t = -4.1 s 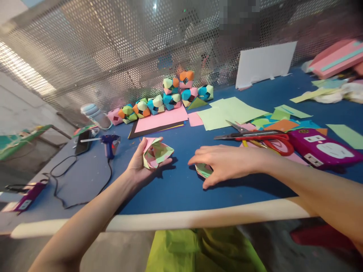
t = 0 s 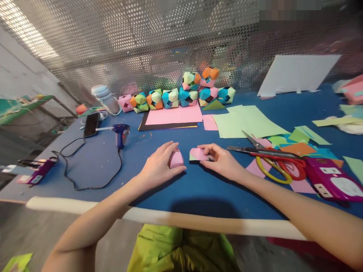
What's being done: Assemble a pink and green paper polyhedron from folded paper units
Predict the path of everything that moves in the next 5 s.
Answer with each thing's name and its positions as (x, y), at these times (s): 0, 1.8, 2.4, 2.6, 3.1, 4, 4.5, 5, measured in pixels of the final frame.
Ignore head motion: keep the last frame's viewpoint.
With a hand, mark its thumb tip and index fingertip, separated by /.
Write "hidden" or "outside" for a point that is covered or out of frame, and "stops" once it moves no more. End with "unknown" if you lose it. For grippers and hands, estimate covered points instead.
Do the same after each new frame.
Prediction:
partly assembled pink and green paper polyhedron: (174, 159) (170, 159) (171, 164) (172, 165) (171, 163) (177, 166) (176, 167) (172, 168)
small pink and green folded paper unit: (199, 154) (174, 137) (177, 145) (177, 146) (182, 150) (195, 152) (192, 163) (195, 162)
left hand: (184, 168)/(181, 147) (167, 170)/(171, 157) (177, 164)/(172, 151) (175, 163)/(173, 153) (174, 164)/(174, 156) (180, 171)/(181, 162) (181, 173)/(182, 165) (175, 173)/(175, 167)
right hand: (200, 162)/(206, 156) (174, 140)/(181, 141) (177, 149)/(183, 149) (178, 150)/(184, 149) (183, 152)/(188, 154) (196, 158)/(194, 145) (195, 165)/(187, 154) (195, 157)/(193, 154)

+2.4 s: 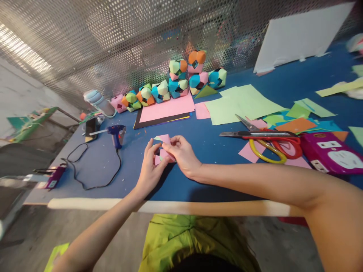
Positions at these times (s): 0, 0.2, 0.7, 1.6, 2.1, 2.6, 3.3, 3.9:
small pink and green folded paper unit: (163, 140) (164, 141) (170, 143) (182, 144) (180, 155) (182, 154) (177, 146) (173, 152)
left hand: (168, 157)/(162, 145) (166, 156)/(164, 147) (165, 158)/(166, 150) (170, 163)/(170, 155) (171, 165)/(170, 158) (166, 166)/(164, 160) (171, 165)/(168, 158) (171, 165)/(169, 158)
right hand: (163, 144)/(172, 142) (164, 144)/(173, 143) (170, 146)/(177, 147) (183, 150)/(181, 137) (181, 157)/(175, 147) (181, 149)/(181, 146) (182, 145)/(188, 144) (176, 153)/(176, 148)

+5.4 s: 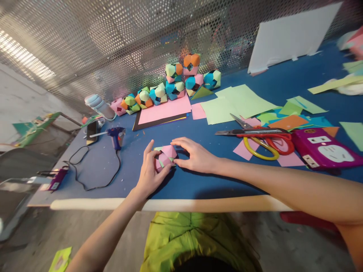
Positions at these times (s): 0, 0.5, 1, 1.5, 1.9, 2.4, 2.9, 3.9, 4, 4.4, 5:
left hand: (169, 164)/(162, 154) (169, 164)/(165, 156) (168, 162)/(163, 159) (164, 162)/(162, 160) (161, 164)/(159, 163) (160, 164)/(157, 166) (164, 165)/(161, 165) (163, 174)/(156, 159) (163, 175)/(157, 163) (162, 172)/(158, 165) (164, 174)/(163, 169)
right hand: (174, 161)/(168, 146) (175, 158)/(168, 147) (176, 159)/(168, 148) (171, 163)/(166, 148) (175, 159)/(167, 149) (176, 160)/(167, 149) (175, 162)/(162, 156) (171, 173)/(165, 162) (171, 173)/(165, 162) (168, 168)/(168, 165) (168, 163)/(170, 167)

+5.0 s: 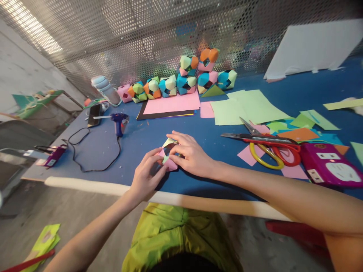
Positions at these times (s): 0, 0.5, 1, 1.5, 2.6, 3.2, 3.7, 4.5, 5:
left hand: (165, 166)/(165, 161) (168, 168)/(166, 163) (161, 165)/(167, 160) (168, 169)/(169, 159) (167, 165)/(167, 158) (163, 163)/(166, 158) (164, 164)/(167, 158) (164, 166)/(169, 159) (172, 169)/(169, 155)
right hand: (170, 156)/(171, 160) (171, 156)/(173, 161) (172, 156)/(173, 160) (171, 155)/(173, 160) (173, 168)/(170, 155) (179, 167)/(181, 158) (177, 168)/(182, 160) (173, 168)/(176, 158) (179, 156)/(176, 145)

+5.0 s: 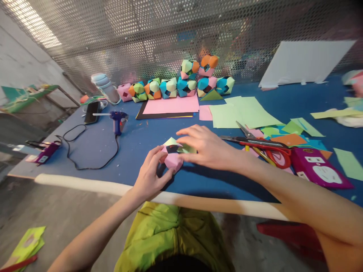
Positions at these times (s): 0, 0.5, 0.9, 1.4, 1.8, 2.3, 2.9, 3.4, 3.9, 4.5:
partly assembled pink and green paper polyhedron: (171, 156) (172, 155) (168, 152) (167, 151) (161, 148) (146, 154) (138, 156) (136, 157) (135, 158) (142, 157)
small pink and green folded paper unit: (188, 148) (188, 147) (188, 148) (183, 150) (189, 149) (177, 156) (167, 155) (158, 154) (153, 153) (157, 152)
left hand: (171, 168)/(168, 154) (176, 170)/(177, 155) (170, 165)/(171, 152) (169, 164)/(170, 150) (161, 162)/(162, 148) (147, 170)/(147, 156) (139, 172)/(135, 158) (138, 172)/(133, 159) (138, 174)/(133, 160) (145, 170)/(142, 150)
right hand: (179, 156)/(176, 144) (197, 147)/(181, 140) (191, 159)/(180, 135) (179, 160)/(175, 135) (187, 160)/(187, 150) (181, 167)/(174, 151) (166, 165)/(164, 148) (157, 165)/(157, 147) (149, 163)/(151, 144) (155, 158)/(155, 145)

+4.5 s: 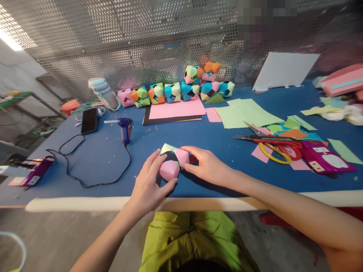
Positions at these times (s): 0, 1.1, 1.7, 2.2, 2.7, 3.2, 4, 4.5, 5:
partly assembled pink and green paper polyhedron: (168, 163) (168, 162) (167, 170) (166, 173) (165, 175) (166, 174) (169, 175) (169, 174) (170, 170)
left hand: (172, 177)/(167, 156) (174, 173)/(173, 156) (172, 181)/(172, 162) (168, 186)/(172, 164) (168, 189)/(173, 166) (169, 186)/(173, 165) (172, 186)/(172, 161) (170, 186)/(170, 161) (174, 183)/(175, 161)

